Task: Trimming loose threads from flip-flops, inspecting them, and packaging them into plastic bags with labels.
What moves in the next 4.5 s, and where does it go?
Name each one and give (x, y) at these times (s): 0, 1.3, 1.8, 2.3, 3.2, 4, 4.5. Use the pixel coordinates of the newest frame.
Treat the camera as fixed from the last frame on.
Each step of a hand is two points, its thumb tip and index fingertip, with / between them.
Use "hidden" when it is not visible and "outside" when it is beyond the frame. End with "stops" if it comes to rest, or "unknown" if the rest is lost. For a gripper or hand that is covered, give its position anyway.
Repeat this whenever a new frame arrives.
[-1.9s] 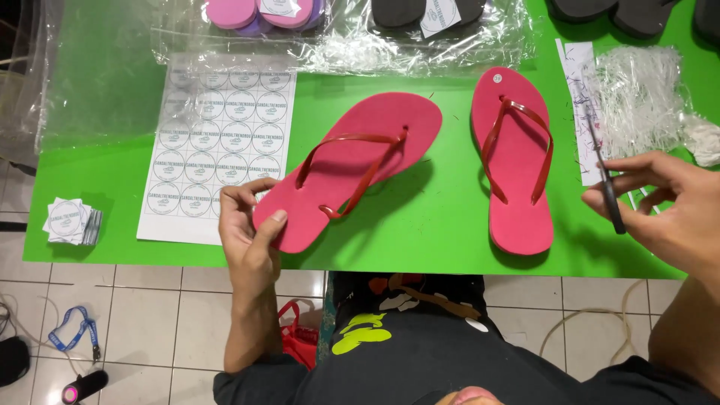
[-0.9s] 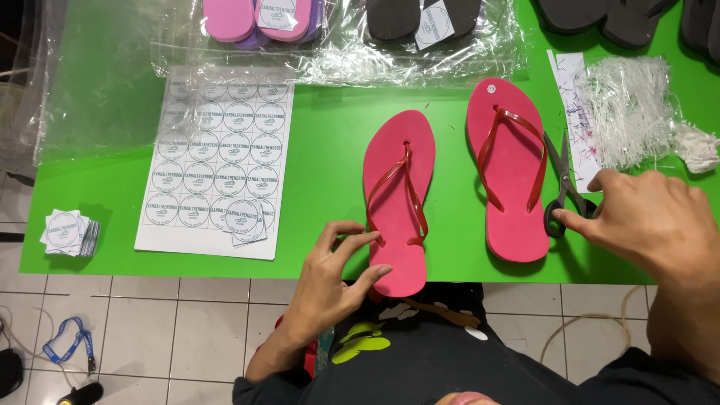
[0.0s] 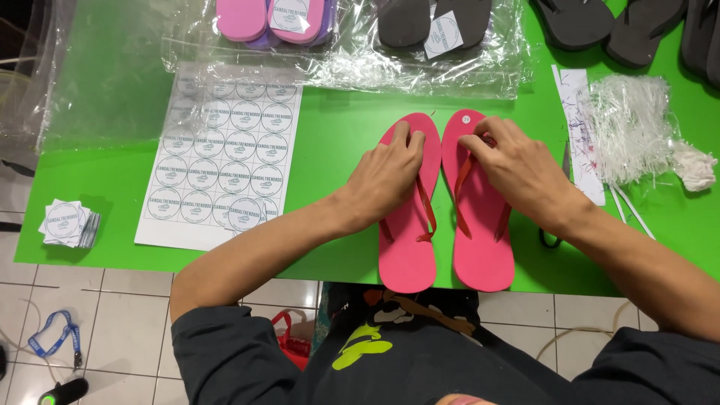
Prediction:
clear plastic bag: (110, 70) (125, 55) (139, 52) (160, 46) (250, 51) (384, 67) (426, 119)
left hand: (391, 173)/(410, 154) (67, 52)/(55, 56) unknown
right hand: (484, 149)/(471, 146) (493, 151)/(468, 131) (488, 146)/(467, 137) (484, 168)/(460, 113) (332, 147)/(325, 58) (527, 17)/(571, 9) (560, 33)/(565, 11)

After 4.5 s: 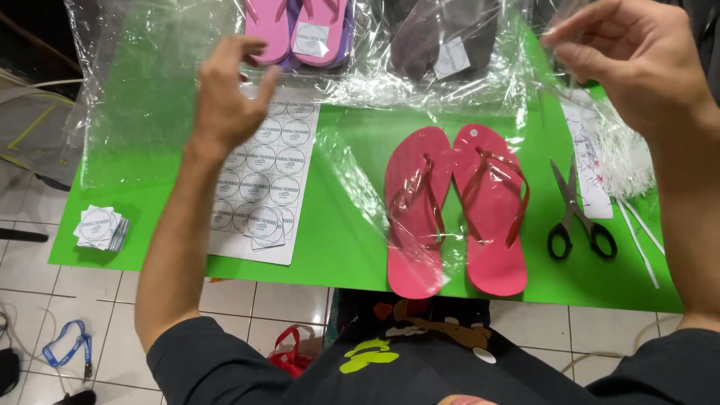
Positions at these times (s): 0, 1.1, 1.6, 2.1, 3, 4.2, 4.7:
clear plastic bag: (433, 129) (443, 122) (442, 112) (441, 97) (438, 96) (438, 107) (438, 107)
left hand: (280, 68)/(267, 48) (170, 100)/(121, 97) (370, 193)/(376, 175) (375, 155)/(392, 163) (380, 138)/(406, 127) (364, 155)/(374, 142) (483, 185)/(492, 181)
right hand: (556, 54)/(559, 35) outside unknown

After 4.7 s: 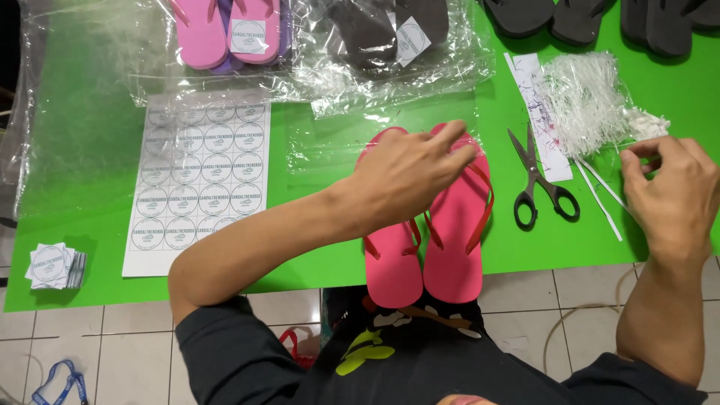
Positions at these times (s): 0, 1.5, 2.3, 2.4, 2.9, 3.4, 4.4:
thin plastic loop tie: hidden (655, 185) (537, 190) (534, 189) (495, 189) (386, 202) (407, 204)
left hand: (446, 158)/(455, 154) (586, 136)/(624, 132) (527, 187)/(557, 166) (525, 194)/(557, 172) (472, 173)/(484, 174) (373, 203)/(380, 190) (402, 186)/(406, 176)
right hand: (625, 155)/(634, 150) (668, 208)/(682, 213) (533, 209)/(556, 204) (526, 210)/(548, 204) (505, 206)/(518, 200) (505, 206)/(511, 196) (540, 212)/(560, 184)

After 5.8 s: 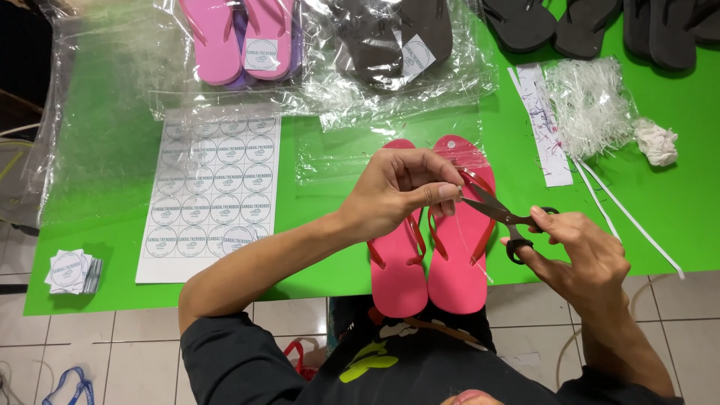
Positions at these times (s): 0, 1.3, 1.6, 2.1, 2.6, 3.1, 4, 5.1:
black scissors: (509, 219) (510, 219) (523, 214) (524, 221) (516, 224) (521, 225) (514, 225) (541, 194)
thin plastic loop tie: (464, 239) (474, 237) (477, 236) (454, 230) (452, 235) (456, 242) (446, 263) (384, 200)
left hand: (455, 192)/(460, 187) (460, 203)/(463, 193) (461, 196)/(464, 189) (461, 198)/(468, 187) (462, 205)/(463, 195) (463, 205)/(464, 202) (466, 211)/(466, 206) (352, 201)/(361, 198)
right hand: (512, 243)/(535, 218) (515, 233)/(534, 217) (521, 234)/(547, 217) (511, 247)/(543, 218) (507, 248)/(537, 223) (518, 240)/(545, 222) (514, 239)/(536, 221) (544, 218)/(566, 201)

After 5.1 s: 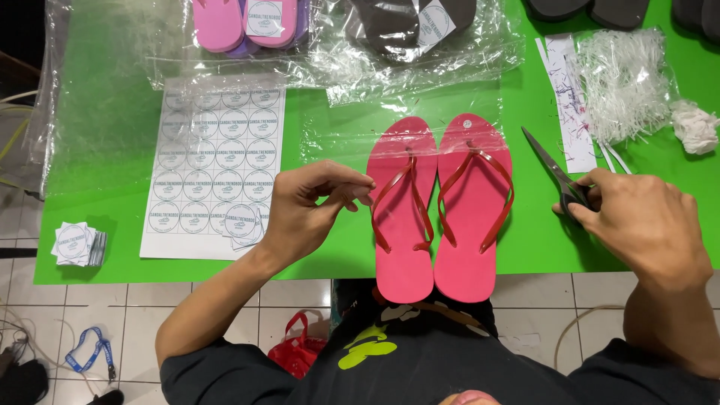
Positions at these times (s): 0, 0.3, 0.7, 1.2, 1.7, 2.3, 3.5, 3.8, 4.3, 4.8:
thin plastic loop tie: (394, 188) (394, 193) (380, 212) (414, 221) (430, 214) (443, 201) (429, 211) (428, 215) (430, 208) (430, 204)
left hand: (360, 187)/(369, 185) (352, 198)/(359, 195) (348, 220)/(349, 214) (388, 215)/(392, 208) (410, 203)/(418, 196) (433, 196)/(438, 185) (426, 214)/(429, 188) (425, 217)/(432, 193) (429, 210)/(426, 185) (431, 207)/(425, 170)
right hand: (565, 209)/(591, 191) (564, 212)/(579, 188) (561, 206)/(576, 175) (466, 216)/(468, 198) (456, 205)/(459, 206) (454, 197)/(448, 193) (443, 205)/(452, 212) (444, 204)/(451, 223) (442, 208)/(439, 204) (441, 206)/(442, 204)

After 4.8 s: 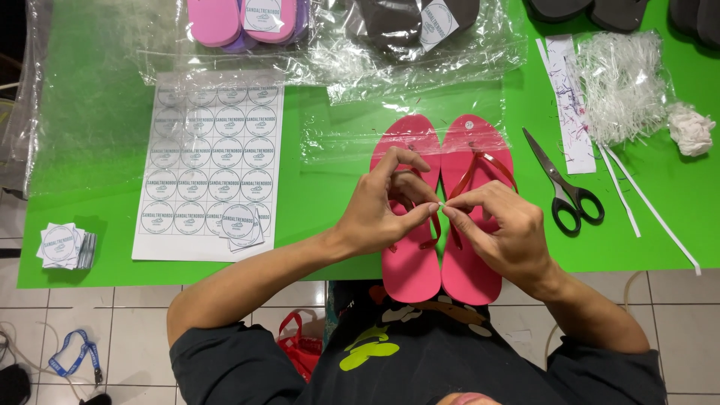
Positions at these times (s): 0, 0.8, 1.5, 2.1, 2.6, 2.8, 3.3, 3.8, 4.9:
red flip-flop without sticker: (408, 209) (408, 209) (408, 209) (408, 209) (403, 231) (422, 258) (451, 283) (432, 241) (401, 111)
red flip-flop with size sticker: (475, 209) (475, 209) (475, 209) (464, 226) (475, 226) (489, 244) (520, 247) (501, 225) (472, 110)
clear plastic bag: (403, 79) (403, 79) (403, 79) (393, 87) (401, 83) (408, 73) (437, 57) (434, 47) (413, 27)
thin plastic loop tie: (441, 206) (437, 219) (424, 237) (424, 237) (428, 264) (433, 263) (447, 258) (463, 252) hidden
left hand: (435, 208)/(428, 170) (430, 219)/(432, 194) (393, 218)/(398, 188) (353, 165)/(358, 167) (356, 141)/(366, 141) (359, 130)/(371, 134) (391, 138)/(403, 133) (359, 124)/(410, 103) (357, 107)/(425, 88)
right hand: (445, 207)/(445, 205) (441, 211)/(440, 215) (485, 205)/(492, 170) (441, 253)/(444, 202) (433, 230)/(423, 214) (454, 252)/(443, 232) (489, 263)/(475, 243) (463, 216)/(453, 198) (442, 94)/(438, 55)

